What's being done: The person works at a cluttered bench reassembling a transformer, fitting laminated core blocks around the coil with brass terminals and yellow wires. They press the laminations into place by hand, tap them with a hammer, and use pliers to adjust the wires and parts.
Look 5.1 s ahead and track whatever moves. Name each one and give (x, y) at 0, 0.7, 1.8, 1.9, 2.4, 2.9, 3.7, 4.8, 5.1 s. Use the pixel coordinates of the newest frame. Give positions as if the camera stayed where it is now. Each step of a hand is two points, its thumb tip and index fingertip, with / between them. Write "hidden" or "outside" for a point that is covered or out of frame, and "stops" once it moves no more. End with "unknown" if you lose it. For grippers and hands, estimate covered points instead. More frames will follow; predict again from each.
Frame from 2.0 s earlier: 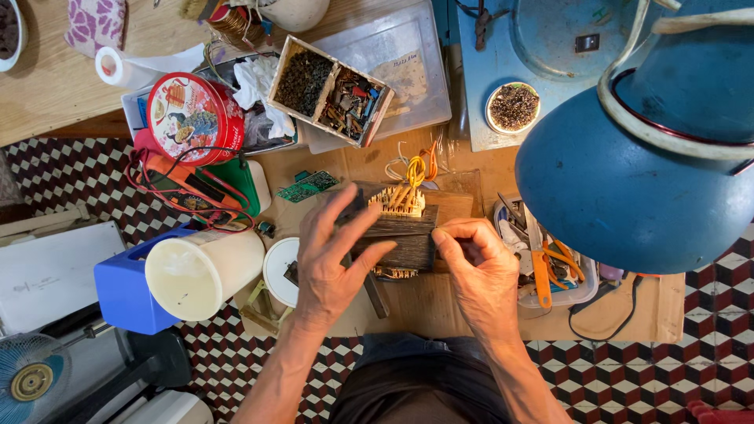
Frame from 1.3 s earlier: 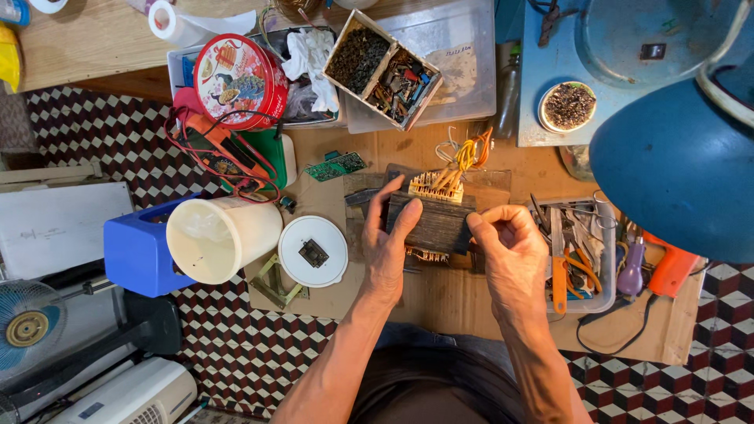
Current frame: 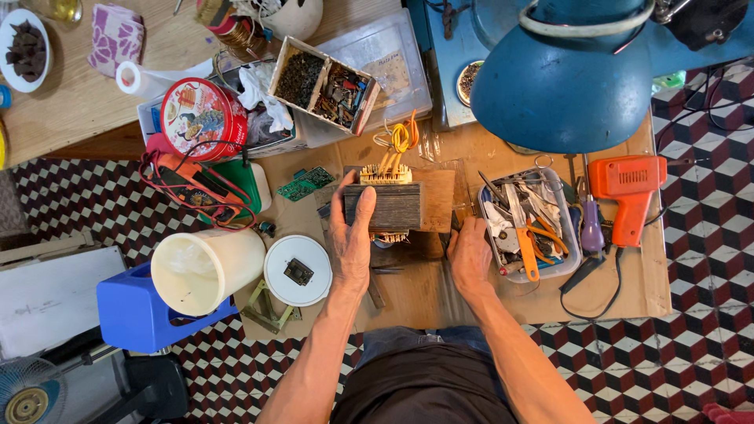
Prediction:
thin dark lamination strip: (455, 226) (420, 219) (392, 192) (392, 192) (394, 188) (392, 187) (390, 184) stops
left hand: (365, 194)/(355, 173) (409, 236)/(410, 203) (375, 205)/(375, 185) (375, 206)/(374, 185) (377, 202)/(377, 183) (373, 198)/(374, 179) (371, 190)/(370, 175) (366, 188)/(365, 171) (361, 182)/(334, 152)
right hand: (448, 217)/(461, 209) (434, 228)/(431, 212) (427, 199)/(427, 191) (428, 199)/(428, 191) (429, 195)/(429, 188) (427, 194)/(428, 189) (423, 189)/(423, 186) (419, 184)/(419, 183) (418, 185)/(418, 182)

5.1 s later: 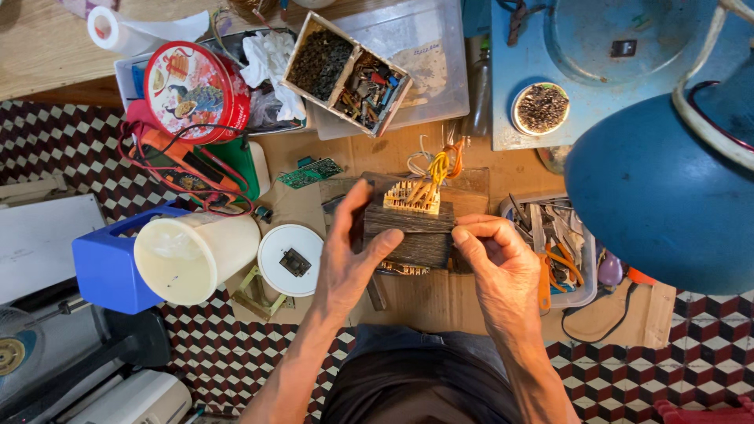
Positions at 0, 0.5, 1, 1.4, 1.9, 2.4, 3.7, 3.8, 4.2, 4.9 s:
thin dark lamination strip: hidden hidden hidden (459, 276) (514, 265) (442, 279) (427, 252) (426, 251) (425, 248) (414, 226)
left hand: (397, 234)/(363, 182) (381, 220)/(374, 186) (381, 226)/(373, 191) (389, 237)/(385, 199) (390, 236)/(368, 194) (417, 294)/(431, 268) (399, 265)/(408, 249) (398, 263)/(407, 248) (397, 260)/(408, 245) (386, 224)/(380, 192)
right hand: (458, 236)/(459, 232) (451, 230)/(459, 223) (473, 260)/(469, 259) (451, 260)/(469, 254) (510, 274)/(505, 267) (465, 288)/(474, 267) (463, 259)/(461, 249) (462, 258)/(460, 250) (460, 254)/(458, 250) (449, 236)/(459, 233)

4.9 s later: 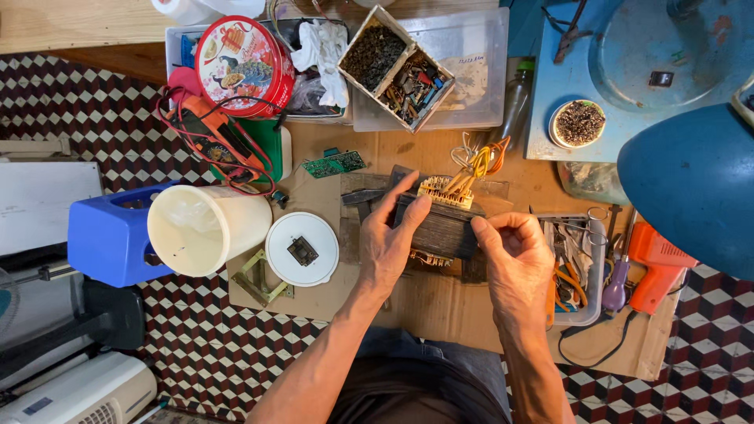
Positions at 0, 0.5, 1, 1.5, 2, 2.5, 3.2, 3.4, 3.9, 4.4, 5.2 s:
hammer with dark handle: (364, 210) (364, 210) (355, 244) (431, 289) (491, 264) (452, 257) (415, 247) (452, 263) (484, 279) (505, 329) (499, 368)
left hand: (424, 202)/(418, 177) (353, 216)/(354, 189) (380, 265)/(363, 267) (445, 365)/(436, 325) (431, 256)/(418, 168) (415, 259)/(418, 177) (413, 255)/(417, 177) (417, 254)/(419, 179) (420, 260)/(423, 180) (461, 221)/(422, 177) (438, 227)/(392, 189)
right hand: (479, 225)/(489, 224) (511, 241)/(507, 228) (487, 333)/(484, 327) (399, 319)/(413, 285) (492, 284)/(520, 242) (466, 276)/(489, 238) (440, 266)/(456, 231) (467, 276)/(490, 243) (493, 287)/(515, 257) (522, 281)/(508, 279) (504, 329)/(515, 294)

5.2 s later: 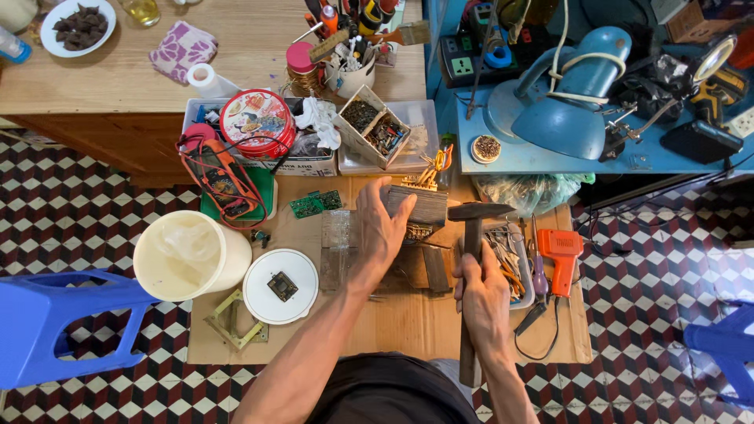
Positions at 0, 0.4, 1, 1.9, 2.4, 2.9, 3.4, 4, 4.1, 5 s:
hammer with dark handle: (472, 253) (341, 252) (350, 231) (337, 252) (351, 233) (410, 241) stops
thin dark lamination strip: hidden hidden hidden hidden hidden (437, 269) (450, 276) (431, 232) (432, 230) (427, 217)
left hand: (417, 193)/(386, 172) (334, 216)/(352, 218) (357, 190)/(370, 208) (351, 224)/(355, 237) (354, 247)/(338, 221) (347, 277)/(325, 258) (382, 223)/(380, 206) (429, 240)/(430, 220) (423, 233)/(423, 222) (408, 221)/(413, 206)
right hand: (468, 259)/(469, 241) (426, 240)/(441, 214) (425, 205)/(431, 189) (435, 214)/(444, 199) (443, 288)/(447, 287) (429, 262)/(441, 258) (451, 276)/(455, 279) (448, 246)/(453, 234) (448, 242)/(454, 229) (451, 231)/(452, 217)

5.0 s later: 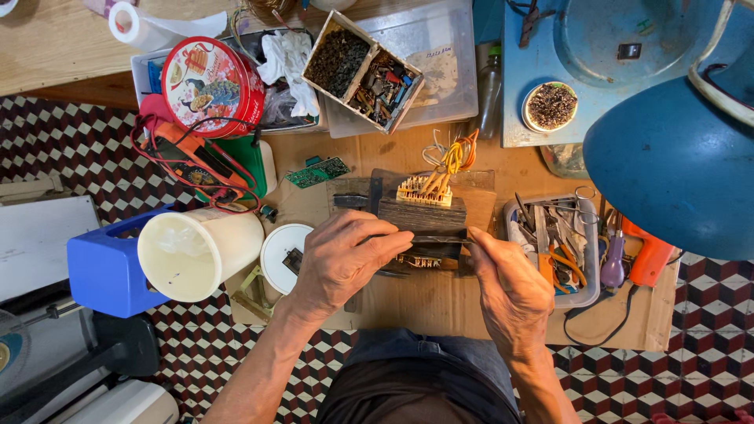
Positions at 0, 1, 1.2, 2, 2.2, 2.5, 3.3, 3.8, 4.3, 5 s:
thin dark lamination strip: (434, 239) (436, 256) (432, 238) (428, 231) (428, 231) (429, 231) stops
left hand: (402, 253)/(406, 236) (408, 259)/(408, 251) (402, 235)/(400, 227) (402, 236)/(405, 225) (403, 237)/(408, 226) (404, 235)/(409, 226) (403, 237)/(407, 226) (402, 236)/(407, 225) (395, 236)/(410, 223) (390, 240)/(417, 222)
right hand: (474, 251)/(476, 231) (460, 284)/(472, 252) (473, 251)/(467, 239) (462, 240)/(455, 231) (461, 241)/(454, 230) (460, 241)/(455, 230) (462, 240)/(457, 229) stops

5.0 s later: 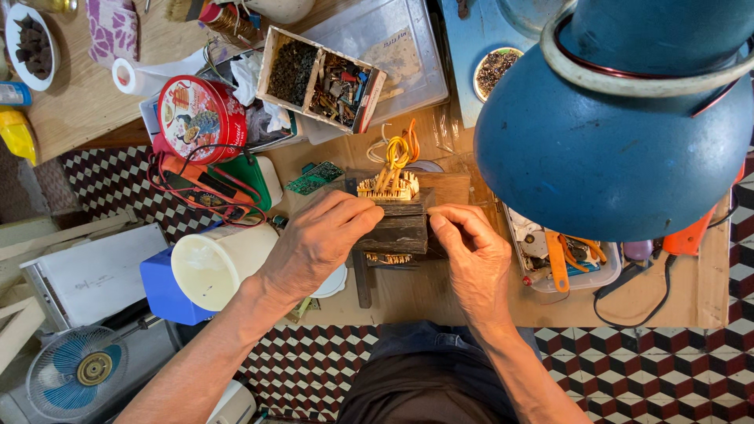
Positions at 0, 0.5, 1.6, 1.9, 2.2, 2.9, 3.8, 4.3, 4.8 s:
thin dark lamination strip: hidden hidden hidden (463, 258) (472, 268) (406, 244) (405, 209) (408, 209) (410, 206)
left hand: (356, 234)/(377, 212) (364, 226)/(368, 198) (359, 195)/(363, 170) (324, 226)/(343, 202) (336, 242)/(350, 225) (386, 239)/(383, 228) (382, 224)/(383, 209) (377, 227)/(388, 207) (382, 228)/(389, 195)
right hand: (437, 220)/(431, 214) (424, 211)/(430, 206) (484, 213)/(478, 215) (470, 249)/(468, 242) (501, 236)/(488, 240) (432, 243)/(435, 231) (424, 233)/(437, 209) (425, 233)/(435, 210) (431, 225)/(435, 208)

